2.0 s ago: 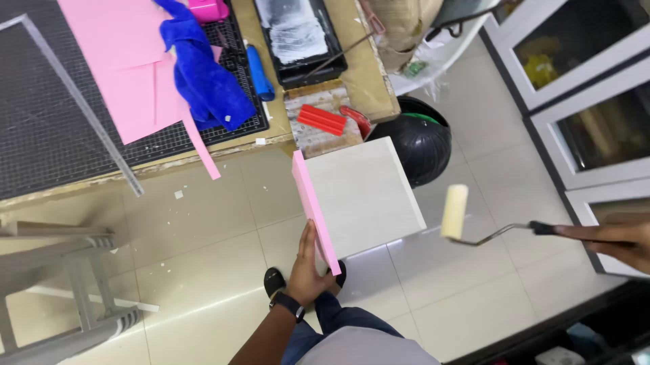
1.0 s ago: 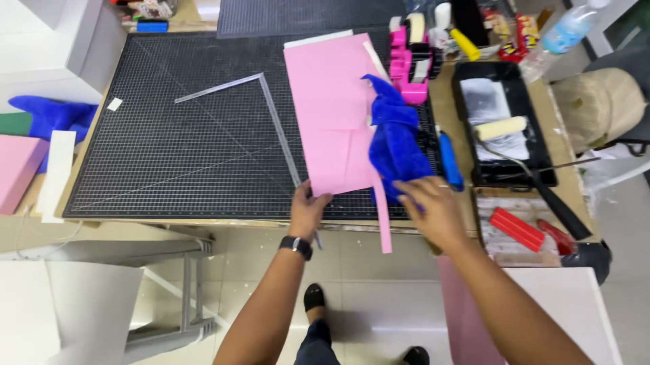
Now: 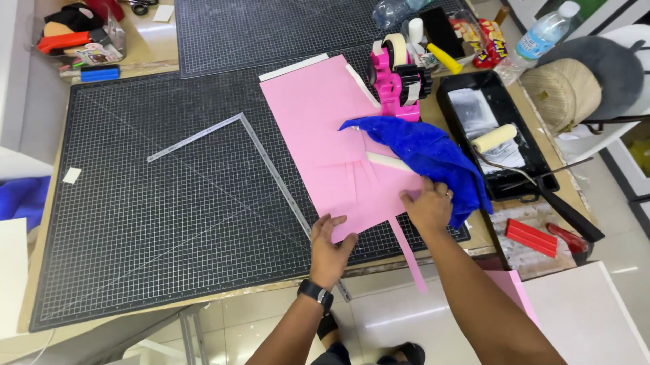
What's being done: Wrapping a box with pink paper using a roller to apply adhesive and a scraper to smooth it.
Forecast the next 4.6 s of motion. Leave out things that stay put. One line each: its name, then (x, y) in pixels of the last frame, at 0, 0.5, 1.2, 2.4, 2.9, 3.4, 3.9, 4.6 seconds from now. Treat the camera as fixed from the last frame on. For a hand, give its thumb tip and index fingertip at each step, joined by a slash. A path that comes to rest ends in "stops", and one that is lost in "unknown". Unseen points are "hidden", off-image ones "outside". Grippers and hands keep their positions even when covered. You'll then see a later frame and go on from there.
large pink paper sheet: (335, 150) (331, 151) (342, 159) hidden hidden outside outside outside
pink paper offcuts: (340, 152) (340, 152) (325, 141) (344, 122) stops
left hand: (354, 235)/(345, 219) (355, 245)/(335, 218) (316, 204)/(319, 200) (367, 188)/(356, 144) (599, 193)/(588, 147) outside outside outside
right hand: (404, 195)/(425, 179) (393, 182)/(396, 182) (401, 139)/(405, 135) unknown

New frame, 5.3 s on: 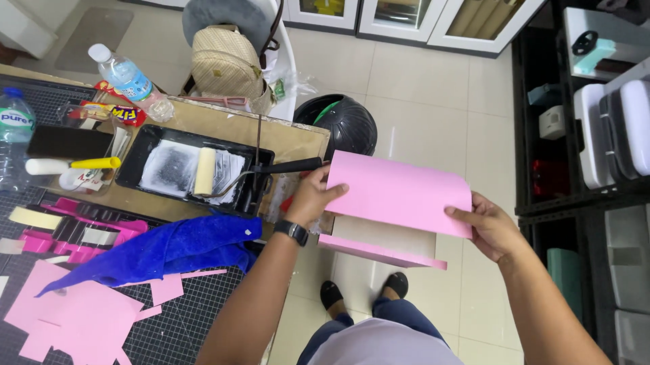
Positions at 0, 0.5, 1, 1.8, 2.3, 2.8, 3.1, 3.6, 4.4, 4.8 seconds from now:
large pink paper sheet: (399, 193) (388, 208) stops
left hand: (347, 186)/(335, 168) (339, 219)/(327, 196) (334, 220)/(321, 197) stops
right hand: (446, 207)/(447, 192) (433, 241)/(438, 240) (434, 242)/(438, 250) stops

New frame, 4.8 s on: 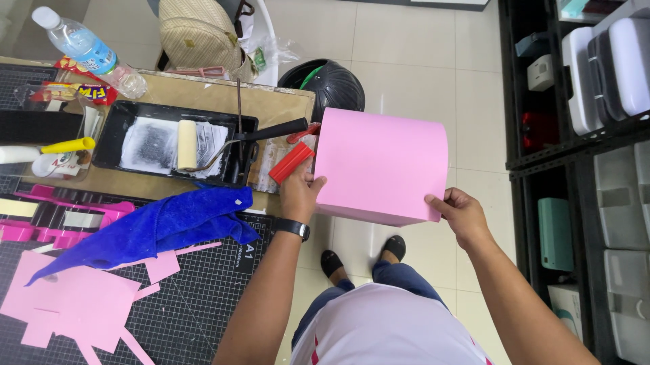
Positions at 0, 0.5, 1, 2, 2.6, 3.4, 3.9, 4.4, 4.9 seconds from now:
left hand: (323, 180)/(311, 159) (324, 180)/(310, 158) (323, 182)/(310, 158) (325, 182)/(310, 157) (387, 214)/(389, 213) (363, 213)/(364, 211) (329, 206)/(330, 205) (393, 239)/(401, 207) (410, 243)/(402, 205)
right hand: (429, 198)/(434, 203) (430, 199)/(434, 203) (429, 198)/(434, 203) (428, 199)/(434, 203) (427, 200)/(434, 200) (398, 217)/(400, 215) (423, 220)/(423, 220) (448, 214)/(449, 213) (444, 180)/(443, 186)

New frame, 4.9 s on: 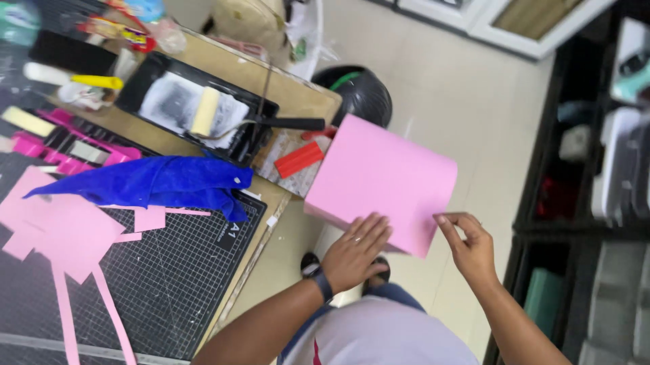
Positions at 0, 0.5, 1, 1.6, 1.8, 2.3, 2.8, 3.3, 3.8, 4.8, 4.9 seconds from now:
red plastic scraper: (299, 159) (295, 164) (284, 177) (334, 212) (335, 212) (354, 204) (465, 215) (453, 216) (395, 179) (284, 169) (284, 169)
left hand: (389, 271)/(392, 232) (354, 250)/(336, 232) (383, 261)/(369, 234) (380, 261)/(370, 236) (381, 262)/(370, 236) (384, 252)/(366, 231) (364, 230)/(353, 223) (366, 231)/(356, 226) (349, 224)/(331, 220) (319, 199)/(313, 189) (319, 200)/(313, 187)
right hand: (439, 220)/(437, 225) (313, 171)/(303, 153) (296, 181)/(284, 173) (343, 211)/(327, 209) (345, 215)/(332, 212) (363, 214)/(345, 201) (449, 203)/(454, 215) (438, 211)/(449, 217) (391, 181)/(383, 170) (432, 241)/(430, 262) (426, 245)/(430, 266)

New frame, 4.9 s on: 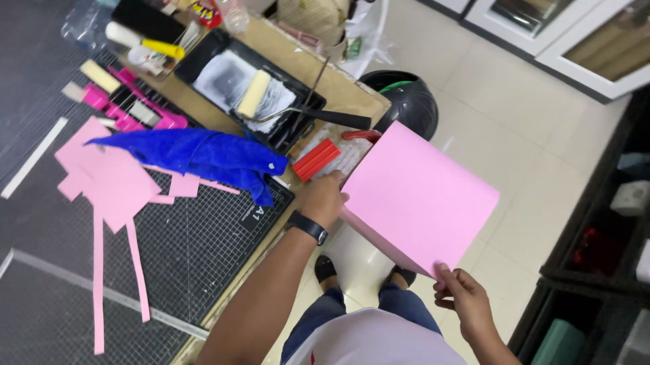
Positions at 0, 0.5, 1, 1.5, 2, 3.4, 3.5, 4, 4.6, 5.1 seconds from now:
large pink paper sheet: (419, 198) (422, 197) (441, 203) (488, 166) (436, 196) (416, 198) stops
left hand: (344, 195)/(341, 180) (349, 191)/(345, 193) (407, 179)/(397, 179) (471, 148)/(461, 146) (372, 170)/(366, 168) (339, 193)/(337, 189) stops
right hand: (443, 263)/(442, 286) (437, 268)/(445, 290) (445, 270)/(449, 292) (543, 277)/(471, 265) (483, 252)/(476, 257) (437, 263)/(439, 270) stops

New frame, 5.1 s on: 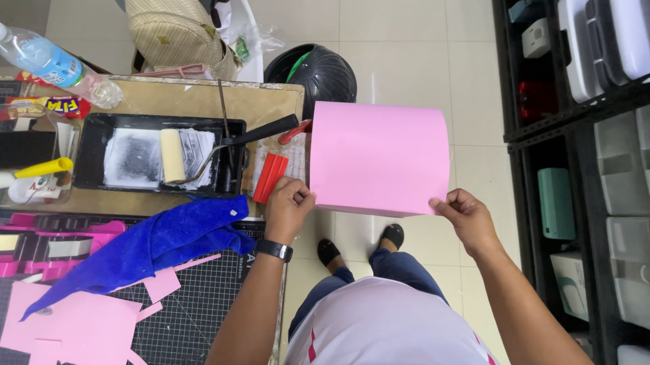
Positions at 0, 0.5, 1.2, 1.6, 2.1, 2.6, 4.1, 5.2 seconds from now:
left hand: (313, 197)/(308, 199) (313, 196)/(308, 199) (313, 197)/(308, 199) (313, 197)/(308, 198) (312, 199)/(308, 200) (311, 198)/(305, 199) (311, 195)/(304, 198) (365, 211)/(365, 209)

